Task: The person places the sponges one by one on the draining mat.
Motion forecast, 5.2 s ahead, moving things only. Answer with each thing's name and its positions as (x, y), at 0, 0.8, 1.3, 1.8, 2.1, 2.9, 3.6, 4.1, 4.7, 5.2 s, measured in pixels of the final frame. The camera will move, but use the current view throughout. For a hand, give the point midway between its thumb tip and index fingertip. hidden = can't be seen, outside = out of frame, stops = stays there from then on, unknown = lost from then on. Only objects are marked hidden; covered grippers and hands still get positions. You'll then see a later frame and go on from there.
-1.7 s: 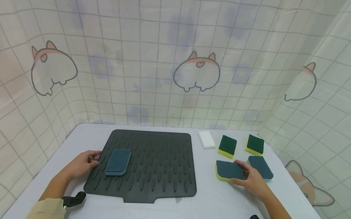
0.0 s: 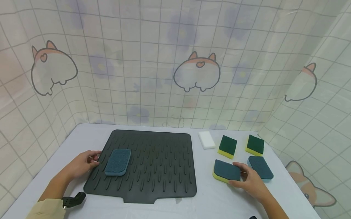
teal and yellow sponge: (227, 171) (223, 170) (220, 169) (218, 168) (216, 168) (211, 167) (207, 166) (203, 166) (198, 165) (193, 165)
right hand: (227, 169) (223, 168) (221, 166) (219, 166) (217, 166) (213, 164) (208, 164) (205, 163) (200, 163) (196, 163)

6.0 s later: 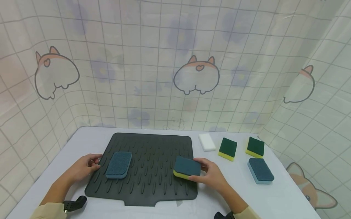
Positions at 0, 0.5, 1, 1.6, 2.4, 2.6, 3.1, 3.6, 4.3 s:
teal and yellow sponge: (187, 167) (182, 168) (178, 167) (174, 165) (166, 166) (165, 164) (161, 164) (159, 163) (157, 162)
right hand: (190, 165) (186, 165) (182, 164) (178, 163) (171, 162) (170, 162) (166, 161) (163, 160) (161, 159)

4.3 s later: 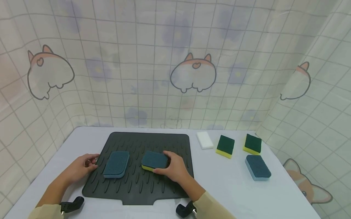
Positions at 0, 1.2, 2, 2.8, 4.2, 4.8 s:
teal and yellow sponge: (155, 161) (155, 165) (152, 165) (149, 165) (143, 166) (143, 166)
right hand: (159, 158) (162, 164) (159, 165) (155, 165) (150, 168) (150, 168)

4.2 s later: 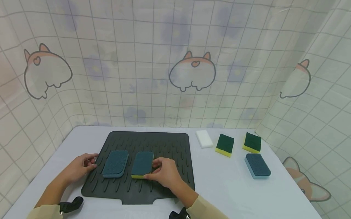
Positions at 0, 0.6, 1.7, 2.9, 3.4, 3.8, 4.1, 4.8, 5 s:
right hand: (149, 167) (149, 167) (169, 165) (199, 163) (211, 163) (218, 163) (226, 161) (241, 160) (244, 159)

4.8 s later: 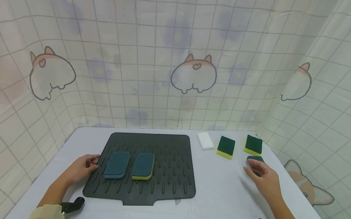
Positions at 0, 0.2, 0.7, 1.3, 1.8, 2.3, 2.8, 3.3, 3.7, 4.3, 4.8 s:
right hand: (242, 162) (245, 162) (254, 162) (256, 164) stops

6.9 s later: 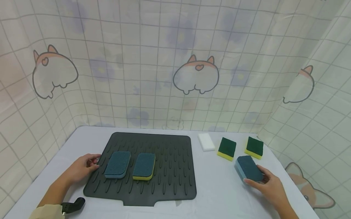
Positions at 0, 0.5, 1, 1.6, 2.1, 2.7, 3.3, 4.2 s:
teal and light blue sponge: (249, 169) (246, 168) (242, 168) (236, 167) (230, 166) (225, 166) (220, 165) (215, 164)
right hand: (248, 169) (244, 169) (241, 168) (235, 167) (230, 166) (224, 166) (219, 164) (215, 163)

